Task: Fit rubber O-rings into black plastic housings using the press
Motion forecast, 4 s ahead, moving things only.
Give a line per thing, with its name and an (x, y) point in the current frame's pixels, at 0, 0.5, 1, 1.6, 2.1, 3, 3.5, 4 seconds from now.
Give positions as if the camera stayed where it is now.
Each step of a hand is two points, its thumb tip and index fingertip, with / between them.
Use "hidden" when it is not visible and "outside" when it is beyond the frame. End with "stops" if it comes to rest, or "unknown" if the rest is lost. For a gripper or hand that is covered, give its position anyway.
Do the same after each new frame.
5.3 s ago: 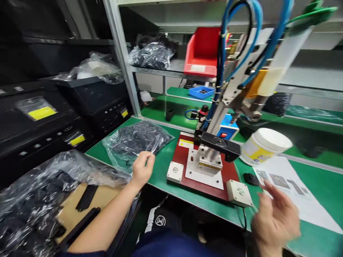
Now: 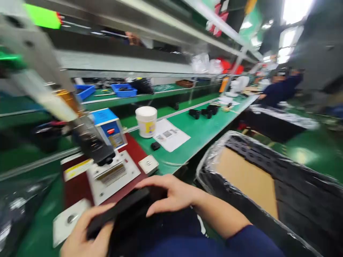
black ribbed plastic cover: (98, 151) (98, 151) (98, 151) (98, 151) (98, 151) (91, 151) (94, 149) (94, 149)
black plastic housing: (122, 213) (115, 201) (114, 204) (102, 231) (107, 197) (90, 141) stops
right hand: (149, 222)/(136, 188) (130, 209)/(126, 179) (124, 215)/(122, 181) (123, 252)/(115, 207) (122, 209)/(113, 174) (102, 142)/(95, 133) (108, 135)/(101, 139) (108, 134)/(103, 140)

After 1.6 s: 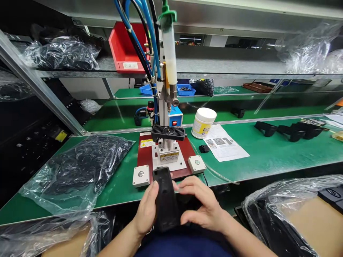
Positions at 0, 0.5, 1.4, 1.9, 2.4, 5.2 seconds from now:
black plastic housing: (166, 198) (175, 175) (167, 128) (167, 128) (167, 129) hidden
left hand: (159, 181)/(173, 181) (157, 185)/(164, 165) (157, 123)/(160, 123) (157, 125)/(160, 121) (156, 125)/(160, 122) (84, 127)/(79, 125)
right hand: (179, 226)/(179, 187) (185, 192)/(183, 161) (176, 132)/(174, 124) (180, 128)/(175, 129) (181, 127)/(176, 131) unknown

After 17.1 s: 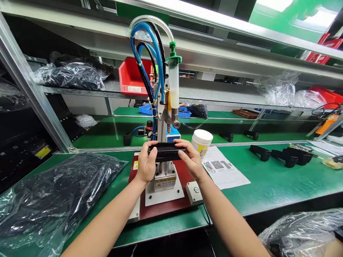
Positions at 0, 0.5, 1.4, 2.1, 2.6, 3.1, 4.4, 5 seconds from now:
black plastic housing: hidden hidden hidden hidden hidden hidden (258, 132) (276, 139)
left hand: (155, 147)/(158, 143) (156, 152)/(157, 151) (151, 148)/(153, 144) (149, 150)/(150, 161) (146, 159)/(142, 150) (261, 197)/(265, 196) (231, 155)/(233, 152) (231, 154)/(233, 152)
right hand: (180, 151)/(176, 147) (180, 146)/(178, 150) (179, 149)/(180, 140) (181, 147)/(174, 144) (190, 169)/(195, 154) (268, 194)/(264, 189) (255, 137)/(258, 134) (276, 143)/(279, 143)

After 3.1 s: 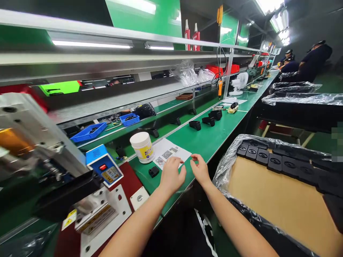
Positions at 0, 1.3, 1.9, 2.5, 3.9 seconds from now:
black plastic housing: hidden (192, 108) (202, 108) stops
black plastic housing: hidden (177, 120) (177, 120) (177, 118) (201, 110)
black plastic housing: hidden (161, 123) (161, 123) (161, 123) (166, 117)
left hand: (182, 166)/(184, 164) (178, 137)/(179, 133) (178, 136)/(179, 133) (177, 136)/(178, 134) (177, 137)/(178, 136)
right hand: (191, 159)/(190, 155) (192, 112)/(193, 109) (203, 111)/(205, 110) (179, 120)/(178, 118) (165, 121)/(164, 120)

